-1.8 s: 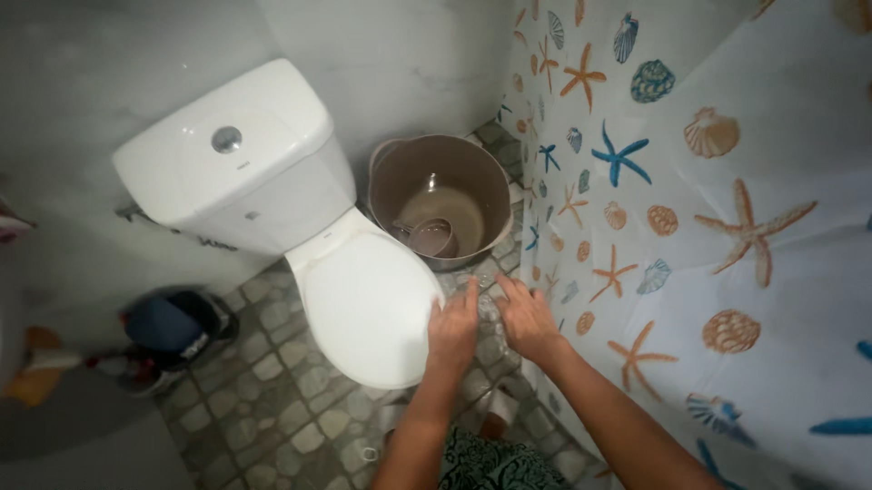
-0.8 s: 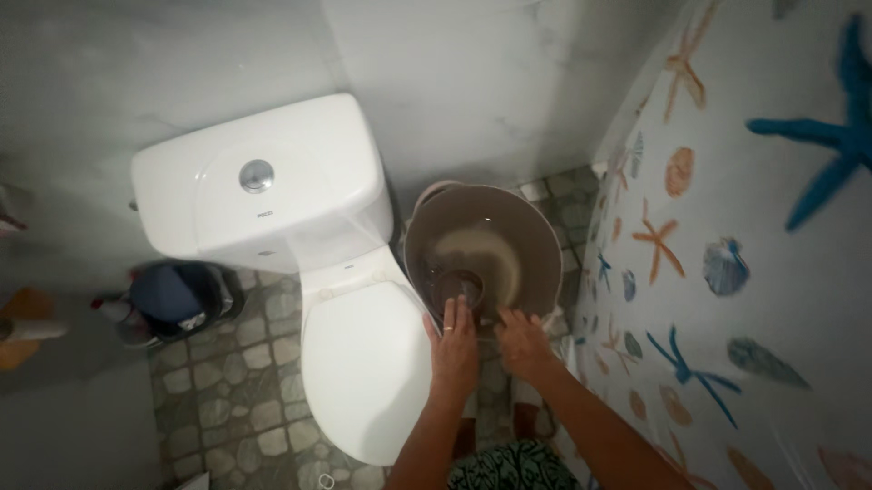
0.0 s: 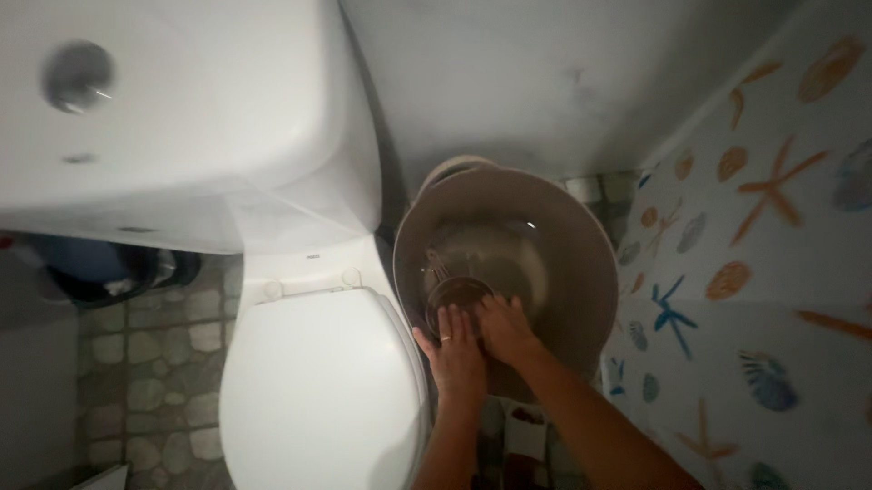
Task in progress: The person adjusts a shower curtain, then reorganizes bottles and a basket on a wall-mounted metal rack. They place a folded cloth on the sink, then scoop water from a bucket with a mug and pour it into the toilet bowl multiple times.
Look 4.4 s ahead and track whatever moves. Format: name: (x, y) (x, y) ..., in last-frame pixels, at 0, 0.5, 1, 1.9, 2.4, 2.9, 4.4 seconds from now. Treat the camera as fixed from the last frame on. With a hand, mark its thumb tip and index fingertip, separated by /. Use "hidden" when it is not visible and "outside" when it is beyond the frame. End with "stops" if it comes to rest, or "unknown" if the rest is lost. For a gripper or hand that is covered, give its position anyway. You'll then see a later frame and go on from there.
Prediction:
pink plastic water dipper: (459, 298) (459, 298) (505, 331) (498, 285) (477, 298) (491, 300) (408, 426)
left hand: (475, 351)/(464, 312) (470, 353)/(454, 308) (466, 351)/(452, 309) (476, 370)/(471, 322) (475, 364)/(471, 319) (483, 387)/(476, 338) outside/(367, 479)
right hand: (487, 333)/(483, 314) (460, 311)/(450, 289) (458, 318)/(445, 296) (521, 313)/(526, 299) (509, 339)/(518, 333) (529, 357)/(539, 341) outside/(460, 487)

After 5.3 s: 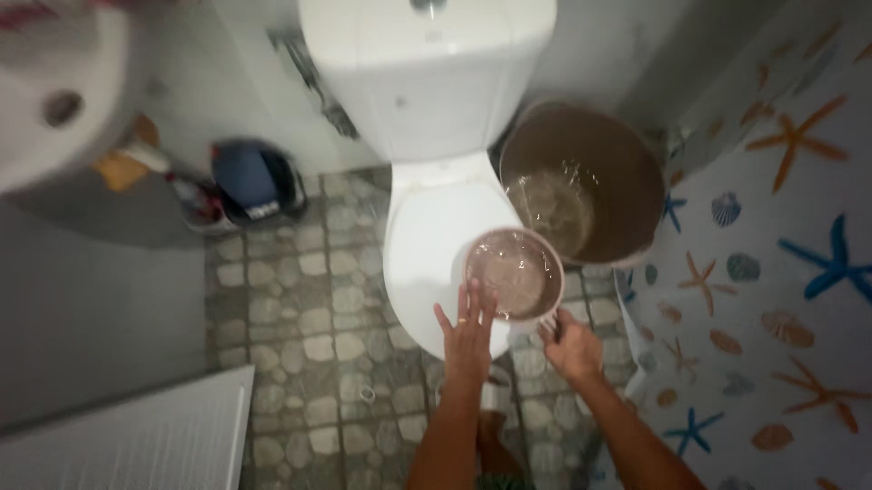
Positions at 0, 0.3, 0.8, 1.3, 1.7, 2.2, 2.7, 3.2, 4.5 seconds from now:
pink plastic water dipper: (514, 275) (518, 272) (527, 265) (538, 269) (556, 274) (551, 276) (572, 285) (576, 279) (479, 250)
white toilet lid: (444, 267) (444, 267) (444, 267) (444, 267) (444, 267) (444, 267) (455, 260) (448, 237) (439, 122)
left hand: (470, 337)/(493, 291) (480, 341)/(496, 300) (501, 349)/(476, 283) (491, 364)/(502, 304) (478, 325)/(501, 293) (496, 347)/(509, 304) (509, 359)/(522, 305) (482, 255)/(504, 222) (413, 250)/(437, 223)
right hand: (541, 331)/(555, 314) (550, 329)/(562, 311) (553, 326)/(568, 309) (565, 331)/(580, 314) (578, 338)/(595, 319) (578, 338)/(595, 317) (594, 348)/(610, 331) (614, 349)/(627, 327) (489, 307)/(505, 299)

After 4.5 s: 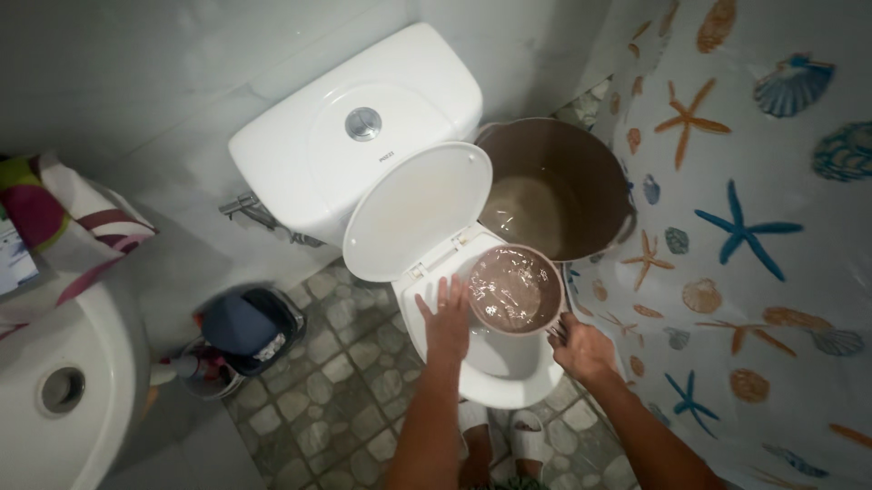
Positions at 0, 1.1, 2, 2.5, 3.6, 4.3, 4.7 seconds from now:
pink plastic water dipper: (515, 290) (525, 271) (507, 323) (550, 405) (614, 382) (572, 259) (561, 296)
left hand: (455, 318)/(464, 283) (449, 324)/(455, 291) (472, 393)/(467, 357) (497, 449)/(500, 408) (548, 415)/(559, 386) (518, 342)/(518, 306) (510, 372)/(509, 337)
right hand: (552, 340)/(562, 323) (564, 317)/(571, 297) (560, 356)/(563, 332) (606, 459)/(609, 428) (659, 439)/(659, 418) (597, 299)/(611, 286) (599, 339)/(604, 321)

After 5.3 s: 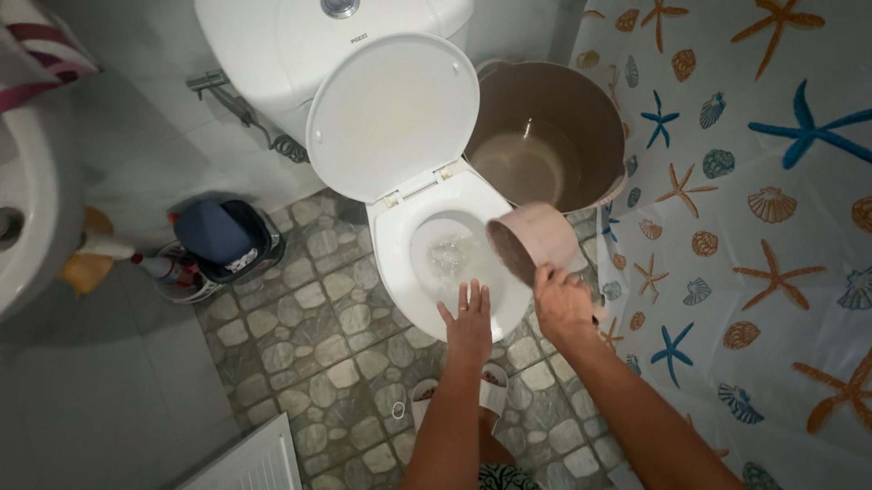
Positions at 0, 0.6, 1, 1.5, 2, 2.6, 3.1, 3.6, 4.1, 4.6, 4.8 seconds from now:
pink plastic water dipper: (531, 242) (485, 231) (522, 202) (546, 171) (542, 174) (533, 174) (520, 177) (550, 165) (513, 205) (479, 184) (476, 159)
left hand: (476, 325)/(482, 287) (474, 304)/(478, 268) (478, 279)/(482, 243) (527, 240)/(524, 199) (533, 209)/(524, 176) (513, 205)/(502, 179) (522, 202)/(514, 171) (527, 224)/(517, 187) (480, 254)/(471, 219) (449, 239)/(441, 201) (437, 230)/(429, 189)
right hand: (551, 301)/(553, 267) (540, 278)/(538, 259) (532, 267)/(541, 259) (569, 220)/(582, 209) (565, 207)/(564, 197) (541, 218)/(544, 210) (546, 205)/(553, 202) (595, 210)/(605, 205) (559, 254)/(563, 247) (522, 217)/(534, 217) (519, 206)/(536, 204)

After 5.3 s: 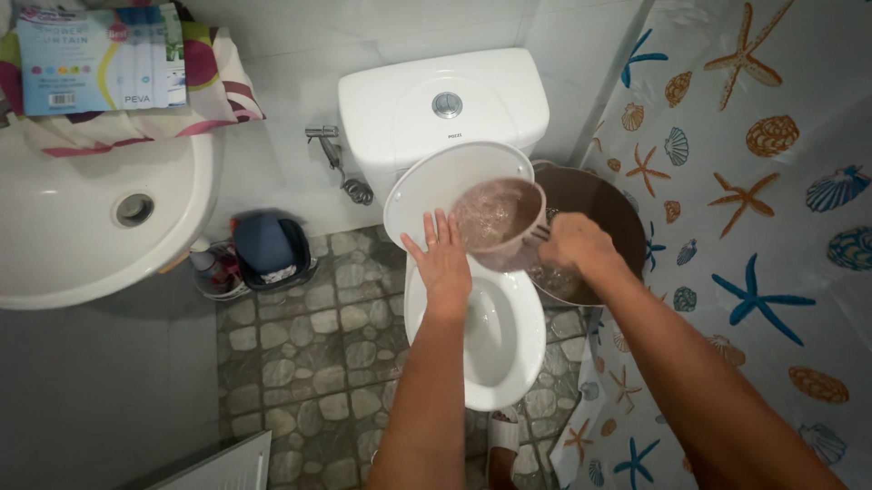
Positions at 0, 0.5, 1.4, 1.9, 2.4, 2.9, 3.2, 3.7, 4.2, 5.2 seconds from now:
pink plastic water dipper: (500, 220) (527, 233) (515, 281) (538, 346) (580, 360) (568, 305) (559, 265) (551, 282) (577, 249) (566, 238)
left hand: (447, 258)/(450, 215) (449, 298)/(453, 257) (453, 340)/(455, 307) (479, 392)/(475, 350) (507, 424)/(509, 385) (504, 395)/(507, 355) (498, 372)/(503, 335) (498, 365)/(503, 329) (539, 319)/(547, 278) (559, 267)/(549, 234)
right hand: (546, 255)/(558, 243) (574, 274)/(593, 275) (561, 314)/(576, 305) (580, 372)/(596, 362) (621, 395)/(628, 384) (600, 344)/(606, 336) (591, 338)/(593, 330) (574, 361)/(585, 350) (597, 312)/(614, 304) (573, 260)/(578, 255)

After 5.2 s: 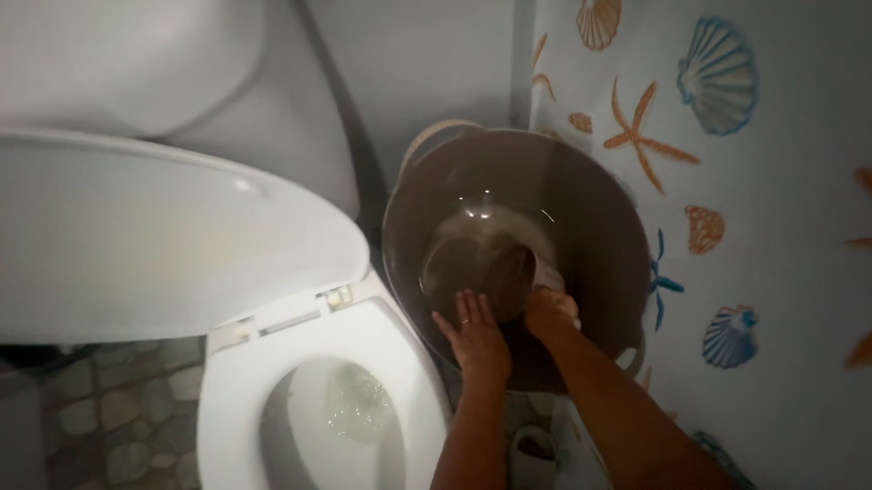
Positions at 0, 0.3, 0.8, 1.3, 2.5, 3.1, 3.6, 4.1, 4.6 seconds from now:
pink plastic water dipper: (525, 279) (524, 272) (495, 265) (516, 298) outside (451, 484) (430, 489) (453, 418) (520, 321)
left hand: (497, 345)/(480, 293) (493, 337)/(476, 293) (499, 336)/(485, 291) (482, 423)/(463, 362) outside outside outside outside/(399, 471) (461, 487)/(469, 393)
right hand: (535, 311)/(544, 301) (522, 310)/(532, 302) (525, 319)/(537, 310) (565, 404)/(589, 389) outside outside outside outside/(542, 452) (538, 396)/(578, 339)

